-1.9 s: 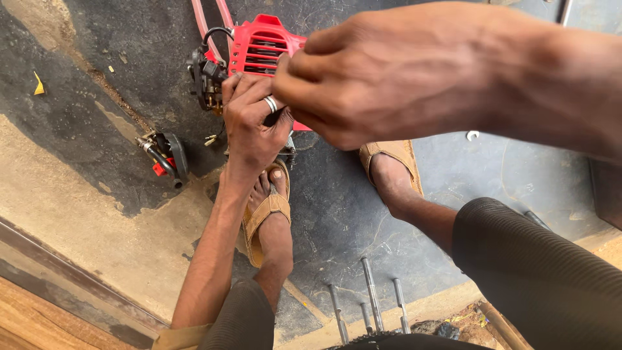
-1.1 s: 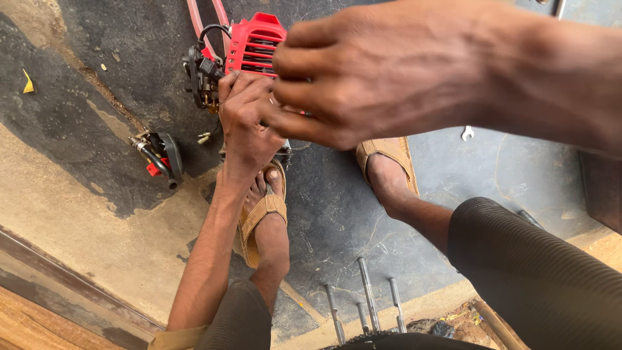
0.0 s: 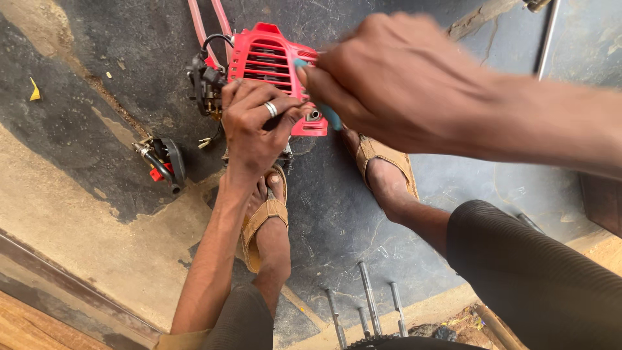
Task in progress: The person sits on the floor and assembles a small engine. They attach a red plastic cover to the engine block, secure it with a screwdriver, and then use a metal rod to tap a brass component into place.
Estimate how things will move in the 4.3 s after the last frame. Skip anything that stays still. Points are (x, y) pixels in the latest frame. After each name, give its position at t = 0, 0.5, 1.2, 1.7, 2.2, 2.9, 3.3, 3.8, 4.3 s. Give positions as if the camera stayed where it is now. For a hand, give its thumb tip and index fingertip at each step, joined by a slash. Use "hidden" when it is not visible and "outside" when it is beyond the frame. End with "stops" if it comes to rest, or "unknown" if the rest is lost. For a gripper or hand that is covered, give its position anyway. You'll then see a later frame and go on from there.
teal T-handle screwdriver: (317, 94) (312, 77) (314, 100) (315, 116) (324, 87) (306, 96) (298, 101) (304, 94) (297, 87)
left hand: (308, 107)/(299, 102) (308, 104)/(302, 101) (308, 106)/(304, 101) (300, 106)/(296, 101) (302, 104)/(296, 98) (296, 107)/(292, 102) (291, 106)/(291, 106) (295, 110)/(292, 100) (308, 137)/(288, 110)
right hand: (325, 80)/(374, 98) (293, 91)/(346, 92) (291, 82)/(348, 94) (353, 93)/(348, 71) (354, 118)/(339, 89) (326, 122)/(351, 84) (296, 116)/(352, 103) (357, 115)/(304, 96) (340, 114)/(327, 96)

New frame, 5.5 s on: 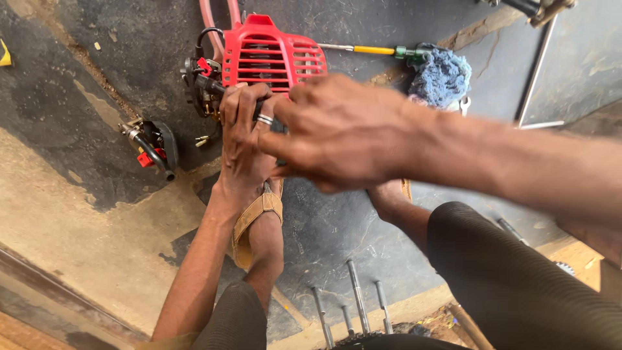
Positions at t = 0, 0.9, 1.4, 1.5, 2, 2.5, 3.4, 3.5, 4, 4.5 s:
small engine with red plastic cover: (260, 78) (264, 84) (259, 84) (261, 82) (268, 89) (250, 94) (270, 99) (265, 96) (240, 103) (251, 135)
teal T-handle screwdriver: hidden (263, 153) (297, 85) (309, 65) (326, 74) (352, 38) outside stops
left hand: (299, 138)/(276, 95) (308, 145)/(284, 105) (322, 127)/(287, 91) (328, 119)/(291, 86) (334, 109)/(298, 86) (260, 132)/(225, 112) (207, 99)/(221, 91) (201, 102)/(215, 91) (210, 144)/(199, 120) (254, 185)/(209, 144)
right hand: (273, 181)/(247, 129) (276, 172)/(258, 189) (288, 80)/(276, 93) (308, 73)/(295, 73) (311, 66)/(305, 81) (359, 22)/(350, 17) (310, 99)/(314, 39) (310, 105)/(309, 32) (324, 122)/(297, 13) (338, 141)/(316, 59)

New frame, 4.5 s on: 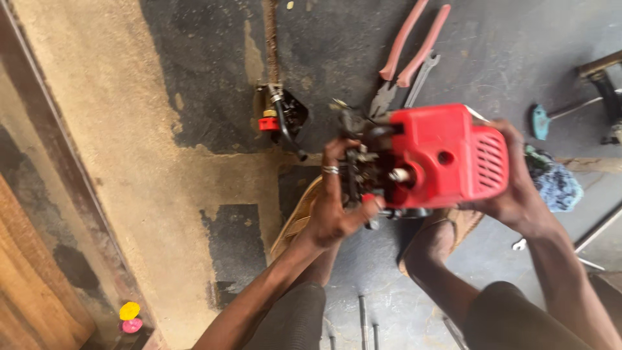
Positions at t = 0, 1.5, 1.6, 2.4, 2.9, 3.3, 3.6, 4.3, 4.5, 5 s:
small engine with red plastic cover: (426, 162) (431, 179) (427, 182) (399, 169) (402, 173) (408, 171) (403, 171) (401, 170) (402, 177) (406, 177)
left hand: (381, 204)/(354, 140) (404, 232)/(372, 151) (405, 237)/(377, 155) (379, 200)/(344, 132) (366, 133)/(368, 107) (395, 171)/(398, 143) (404, 180)/(401, 158) (390, 208)/(395, 111) (387, 223)/(422, 118) (391, 223)/(421, 118)
right hand: (454, 205)/(486, 127) (445, 182)/(459, 167) (393, 197)/(385, 160) (421, 207)/(445, 99) (420, 202)/(442, 107) (418, 203)/(440, 110) (416, 203)/(436, 110) (405, 210)/(430, 121) (404, 217)/(424, 133) (404, 221)/(416, 135)

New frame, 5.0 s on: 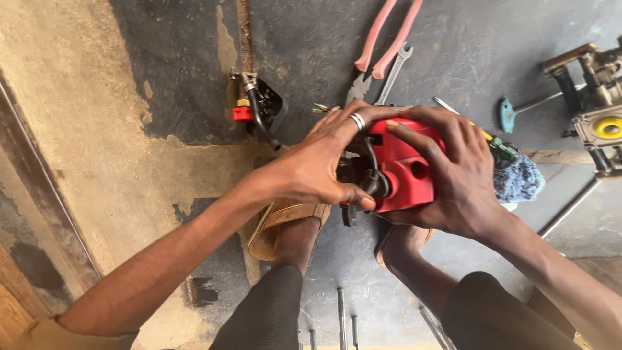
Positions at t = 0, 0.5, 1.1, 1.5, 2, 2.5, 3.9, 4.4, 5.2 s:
small engine with red plastic cover: (389, 167) (396, 167) (397, 156) (403, 157) (405, 152) (404, 156) (401, 144) (404, 137) (410, 146)
teal T-handle screwdriver: (513, 113) (513, 113) (513, 113) (513, 113) (513, 113) (515, 106) hidden (502, 87) (502, 87)
pink-handled pliers: (377, 56) (377, 56) (377, 56) (377, 56) (377, 56) (377, 56) (460, 32) (416, 152) (395, 172)
left hand: (371, 214)/(401, 111) (371, 209)/(396, 110) (369, 204)/(387, 94) (365, 212)/(379, 92) (366, 206)/(375, 99) (365, 212)/(371, 106) (368, 201)/(342, 118) (370, 203)/(346, 123) (378, 199)/(358, 121)
right hand: (383, 213)/(396, 127) (384, 212)/(401, 120) (381, 207)/(404, 101) (478, 143)/(477, 95) (519, 143)/(539, 103) (504, 118)/(512, 111) (469, 66)/(475, 43) (439, 238)/(429, 144) (412, 228)/(391, 163)

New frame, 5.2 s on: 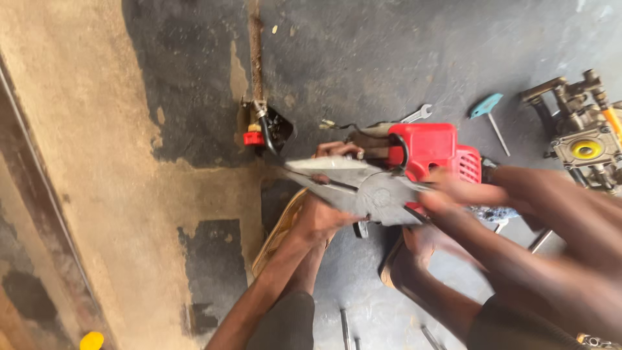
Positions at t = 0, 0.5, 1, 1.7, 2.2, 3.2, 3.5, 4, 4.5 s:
small engine with red plastic cover: (413, 165) (411, 181) (412, 158) (411, 145) (418, 142) (419, 140) (420, 135) (399, 130) (389, 120)
pink-handled pliers: (418, 199) (581, 165) (498, 207) hidden hidden (487, 208) stops
left hand: (386, 215)/(364, 144) (384, 222)/(365, 151) (385, 211)/(361, 129) (388, 197)/(357, 116) (372, 145)/(354, 118) (367, 118)/(352, 129) (362, 123)/(352, 112) (331, 120)/(342, 112) (337, 143)/(338, 135)
right hand: (428, 244)/(410, 190) (541, 218)/(558, 176) (482, 216)/(507, 195) (506, 132)/(450, 121) (512, 130)/(450, 131) (490, 114)/(453, 159) (503, 117)/(442, 142) (439, 186)/(447, 110) (409, 179)/(432, 95)

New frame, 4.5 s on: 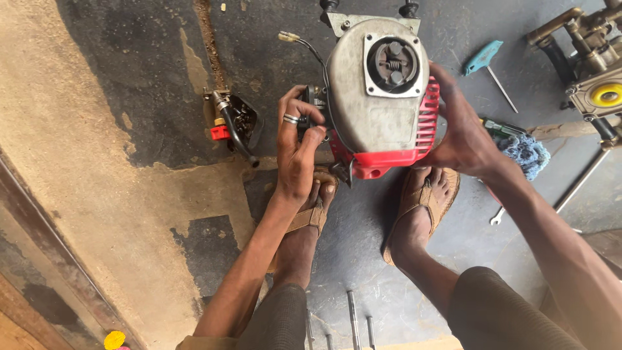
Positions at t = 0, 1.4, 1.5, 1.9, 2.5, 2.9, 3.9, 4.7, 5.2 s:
small engine with red plastic cover: (377, 97) (360, 98) (360, 97) (361, 99) (372, 106) (372, 106) (380, 103) (375, 102) (376, 109)
large silver spanner: hidden hidden hidden (451, 89) (462, 101) stops
yellow and green screwdriver: (484, 123) (484, 123) (485, 110) (520, 122) (524, 128) stops
left hand: (319, 130)/(318, 122) (306, 127)/(306, 117) (307, 128)/(306, 119) (311, 128)/(306, 119) (350, 143)/(343, 118) (390, 124)/(377, 74) (407, 108)/(378, 74) (411, 103)/(377, 79) (398, 124)/(382, 77)
right hand: (404, 162)/(425, 64) (417, 99)/(412, 69) (424, 99)/(418, 79) (457, 98)/(464, 85) (442, 175)/(438, 169) (432, 177)/(438, 162) (388, 167)/(439, 76) (382, 171)/(437, 79) (393, 163)/(435, 85)

